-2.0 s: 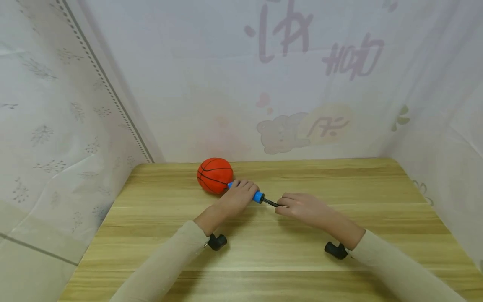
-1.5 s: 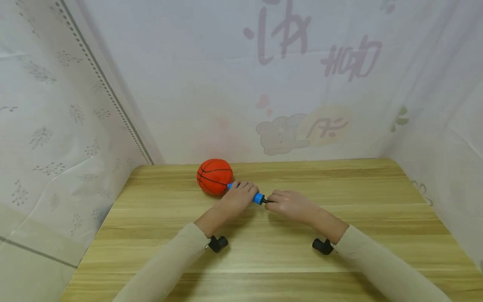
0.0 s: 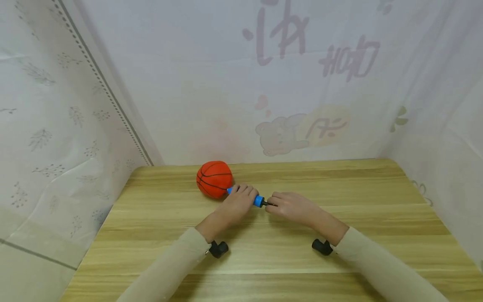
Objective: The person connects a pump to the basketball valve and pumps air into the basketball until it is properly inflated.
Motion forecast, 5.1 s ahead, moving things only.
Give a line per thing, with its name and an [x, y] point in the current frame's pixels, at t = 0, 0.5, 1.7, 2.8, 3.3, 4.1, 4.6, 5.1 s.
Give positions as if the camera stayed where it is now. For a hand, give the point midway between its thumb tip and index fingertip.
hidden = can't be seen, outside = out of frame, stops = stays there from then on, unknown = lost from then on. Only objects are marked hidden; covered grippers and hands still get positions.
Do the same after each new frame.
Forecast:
right hand: [264, 208] [276, 214] [263, 208] [285, 217] [266, 210] [288, 218] [273, 211] [264, 206]

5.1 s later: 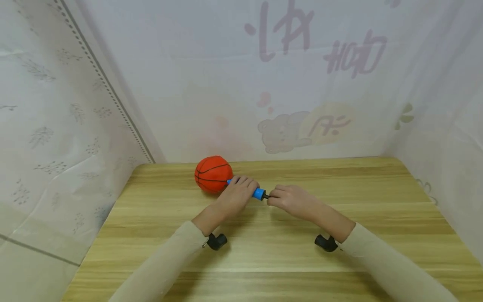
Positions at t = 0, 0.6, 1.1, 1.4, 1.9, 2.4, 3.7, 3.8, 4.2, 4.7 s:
right hand: [266, 205] [292, 215] [274, 208] [266, 205] [287, 215] [281, 215] [284, 217] [279, 213] [265, 206] [282, 213]

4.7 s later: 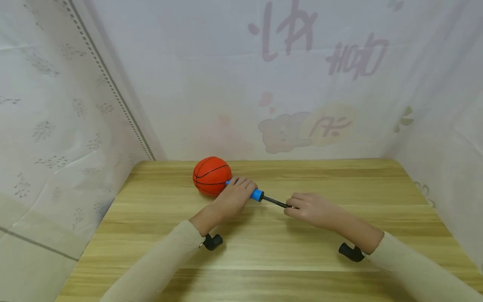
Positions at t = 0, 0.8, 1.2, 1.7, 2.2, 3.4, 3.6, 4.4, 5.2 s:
right hand: [281, 212] [275, 209] [265, 204] [289, 209] [281, 207] [289, 211] [281, 206] stops

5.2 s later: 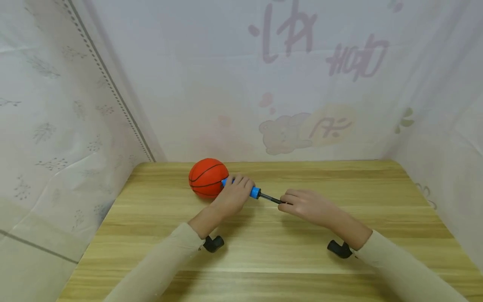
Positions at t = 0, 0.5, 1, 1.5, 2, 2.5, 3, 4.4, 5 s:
right hand: [278, 208] [266, 204] [283, 210] [283, 207] [267, 202] [271, 206] [291, 213] [282, 213] [280, 210]

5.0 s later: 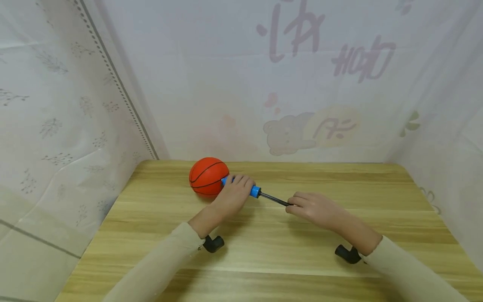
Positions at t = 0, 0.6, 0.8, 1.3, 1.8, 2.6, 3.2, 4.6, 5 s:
right hand: [283, 211] [268, 205] [268, 205] [289, 215] [282, 208] [269, 204] [292, 212] [277, 205] [293, 210]

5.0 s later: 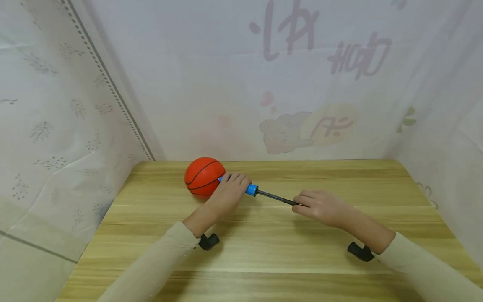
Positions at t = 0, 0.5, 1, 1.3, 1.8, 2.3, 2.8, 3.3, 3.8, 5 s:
left hand: [239, 189] [242, 189] [246, 192] [243, 193] [241, 192] [247, 192] [249, 194] [245, 192] [246, 192] [242, 192]
right hand: [290, 210] [277, 206] [267, 204] [276, 208] [291, 215] [278, 209] [269, 206] [293, 216] [287, 214] [285, 215]

